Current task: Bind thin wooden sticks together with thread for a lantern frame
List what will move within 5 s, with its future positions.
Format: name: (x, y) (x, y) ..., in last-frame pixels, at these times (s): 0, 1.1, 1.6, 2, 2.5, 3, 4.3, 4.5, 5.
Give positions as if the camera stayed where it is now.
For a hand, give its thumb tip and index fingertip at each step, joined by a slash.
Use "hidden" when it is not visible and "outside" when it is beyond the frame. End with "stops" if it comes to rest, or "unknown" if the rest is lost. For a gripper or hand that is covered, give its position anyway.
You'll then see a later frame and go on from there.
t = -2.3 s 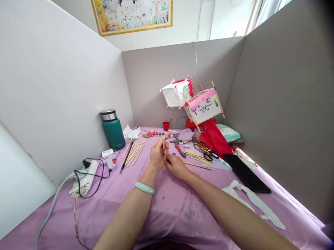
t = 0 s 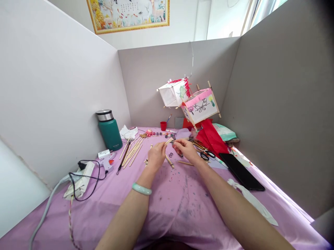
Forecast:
bound pair of wooden sticks: (161, 149) (163, 147) (164, 146) (164, 148) (164, 152) (163, 151) (155, 157) (161, 151) (160, 155)
right hand: (174, 144)/(173, 146) (170, 147)/(171, 149) (171, 148)/(171, 151) (174, 145)/(171, 144) (174, 145)/(171, 142) (174, 147)/(176, 150) (170, 149)/(173, 153) (168, 148)/(170, 152) (173, 145)/(172, 147)

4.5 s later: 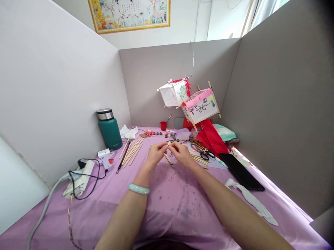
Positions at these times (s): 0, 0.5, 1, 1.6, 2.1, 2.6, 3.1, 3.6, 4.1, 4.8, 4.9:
bound pair of wooden sticks: (161, 150) (160, 154) (158, 158) (159, 156) (162, 154) (154, 157) (162, 149) (163, 150) (164, 151) (164, 154) (164, 154)
left hand: (168, 146)/(169, 144) (166, 143)/(167, 141) (172, 154)/(173, 151) (167, 144)/(166, 144) (172, 148)/(173, 145) (170, 152)/(172, 153) (170, 144)/(169, 144) (171, 145)/(171, 142) stops
right hand: (168, 148)/(170, 151) (173, 144)/(172, 147) (173, 148)/(175, 151) (168, 147)/(168, 149) (173, 146)/(175, 149) (171, 147)/(171, 150) (172, 142)/(172, 145) stops

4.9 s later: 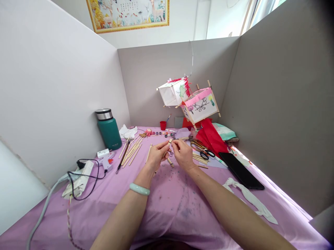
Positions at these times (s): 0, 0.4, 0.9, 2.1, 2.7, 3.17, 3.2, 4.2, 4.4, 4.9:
left hand: (171, 145)/(172, 141) (171, 144)/(171, 141) (171, 145)/(171, 142) (165, 140)/(165, 139) (165, 141)/(165, 138) (163, 140)/(166, 140) (163, 140)/(166, 140) (164, 140)/(167, 137) (166, 141)/(167, 137) (164, 140)/(166, 140)
right hand: (173, 143)/(171, 144) (173, 143)/(170, 144) (173, 143)/(171, 144) (160, 158)/(161, 163) (160, 158)/(161, 163) (160, 159)/(164, 163) (160, 159)/(164, 163) (159, 159)/(163, 162) (159, 159)/(164, 163) (159, 159)/(162, 161)

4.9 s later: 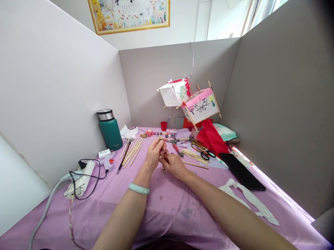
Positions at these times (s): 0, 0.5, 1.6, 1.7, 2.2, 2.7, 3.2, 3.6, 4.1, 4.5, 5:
bound pair of wooden sticks: (162, 155) (163, 154) (172, 144) (166, 149) (160, 150) (161, 149) (163, 149) stops
bound pair of wooden sticks: (168, 159) (168, 159) (168, 159) (168, 158) (166, 156) (166, 143) (165, 148) stops
right hand: (159, 159)/(163, 161) (161, 159)/(162, 162) (166, 151)/(167, 154) (165, 154)/(166, 158) (169, 160)/(170, 160) (167, 153)/(167, 153) (165, 159)/(164, 160) (164, 159)/(165, 162) (164, 159)/(165, 162) (162, 154)/(163, 157) (162, 154)/(163, 157)

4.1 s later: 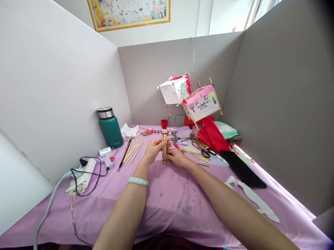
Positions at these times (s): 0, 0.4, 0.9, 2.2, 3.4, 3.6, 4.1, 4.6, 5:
bound pair of wooden sticks: (163, 147) (164, 146) (164, 145) (174, 140) (175, 138) stops
bound pair of wooden sticks: (165, 147) (166, 146) (166, 145) (177, 140) (177, 138) stops
left hand: (168, 141)/(169, 141) (168, 142)/(170, 143) (168, 142)/(169, 142) (172, 152)/(172, 153) (170, 153)/(170, 151) (171, 153)/(172, 150) (172, 151)/(172, 151) (171, 150)/(171, 150) (173, 154)/(173, 152)
right hand: (164, 157)/(166, 160) (163, 152)/(163, 154) (162, 152)/(163, 155) (170, 143)/(170, 146) (171, 141)/(170, 146) (172, 141)/(173, 145) stops

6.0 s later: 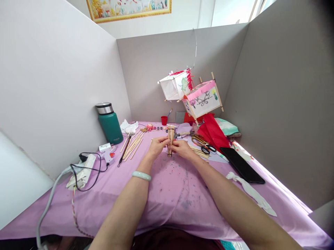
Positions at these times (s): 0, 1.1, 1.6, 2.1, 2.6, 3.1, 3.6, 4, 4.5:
bound pair of wooden sticks: (170, 141) (156, 143) (152, 150) (152, 150) (152, 150) (152, 150) hidden hidden hidden
bound pair of wooden sticks: (172, 141) (158, 143) (160, 151) (160, 151) (160, 151) (162, 149) (165, 140) stops
two loose wooden sticks: (135, 148) (135, 148) (135, 148) (133, 148) (139, 153) (150, 129) (160, 140) stops
left hand: (171, 141)/(173, 140) (159, 138)/(158, 141) (148, 142)/(146, 141) (137, 147)/(137, 145) (143, 149)/(143, 147) (152, 133)/(153, 131) (164, 140)/(162, 140) (165, 141)/(164, 140) (166, 138)/(167, 137)
right hand: (168, 147)/(169, 151) (170, 144)/(169, 146) (169, 147)/(168, 150) (168, 147)/(167, 151) (157, 156)/(162, 155) (166, 155)/(164, 154) (167, 152)/(166, 152) (164, 151)/(162, 151) (163, 151)/(162, 153)

